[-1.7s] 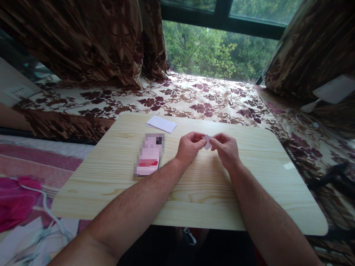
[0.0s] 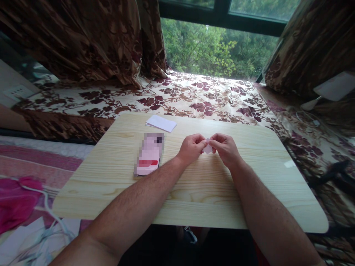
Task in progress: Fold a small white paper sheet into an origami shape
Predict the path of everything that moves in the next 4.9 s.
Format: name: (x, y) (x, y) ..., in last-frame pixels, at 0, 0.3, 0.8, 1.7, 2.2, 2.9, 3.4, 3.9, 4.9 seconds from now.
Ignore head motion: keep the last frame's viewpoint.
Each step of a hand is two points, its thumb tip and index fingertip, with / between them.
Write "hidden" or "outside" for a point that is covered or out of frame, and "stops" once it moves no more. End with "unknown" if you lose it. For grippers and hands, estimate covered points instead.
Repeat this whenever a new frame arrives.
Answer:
small folded white paper: (208, 146) (207, 146) (207, 140) (207, 137) (208, 136) (207, 136) (207, 136) (207, 136) (209, 142)

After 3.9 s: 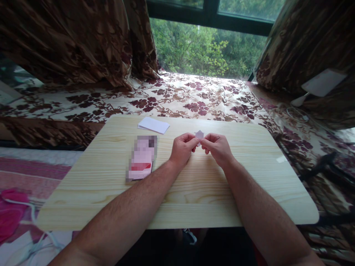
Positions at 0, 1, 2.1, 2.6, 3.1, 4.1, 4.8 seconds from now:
right hand: (201, 141)/(203, 145) (204, 139)/(203, 138) (204, 139)/(207, 140) (204, 140)/(203, 135) (203, 140)/(201, 139) stops

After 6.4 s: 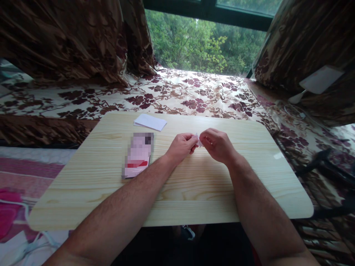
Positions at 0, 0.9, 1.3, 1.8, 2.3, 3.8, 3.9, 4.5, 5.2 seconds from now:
small folded white paper: (199, 140) (198, 141) (198, 141) (200, 140) (199, 140) (198, 136) (197, 136) (198, 138) (196, 134)
right hand: (203, 139)/(201, 143) (205, 141)/(201, 145) (205, 142)/(200, 145) (201, 138)/(202, 139) (201, 139)/(202, 140) (208, 128)/(205, 133) (207, 129)/(205, 134) (203, 138)/(203, 140) (201, 135)/(202, 137)

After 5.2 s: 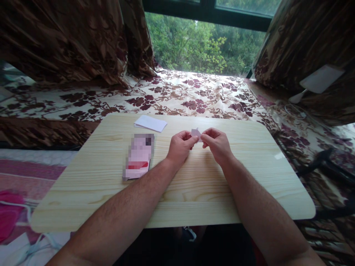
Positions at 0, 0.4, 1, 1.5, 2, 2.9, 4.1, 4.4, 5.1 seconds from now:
small folded white paper: (196, 134) (196, 135) (198, 139) (199, 139) (199, 139) (200, 143) stops

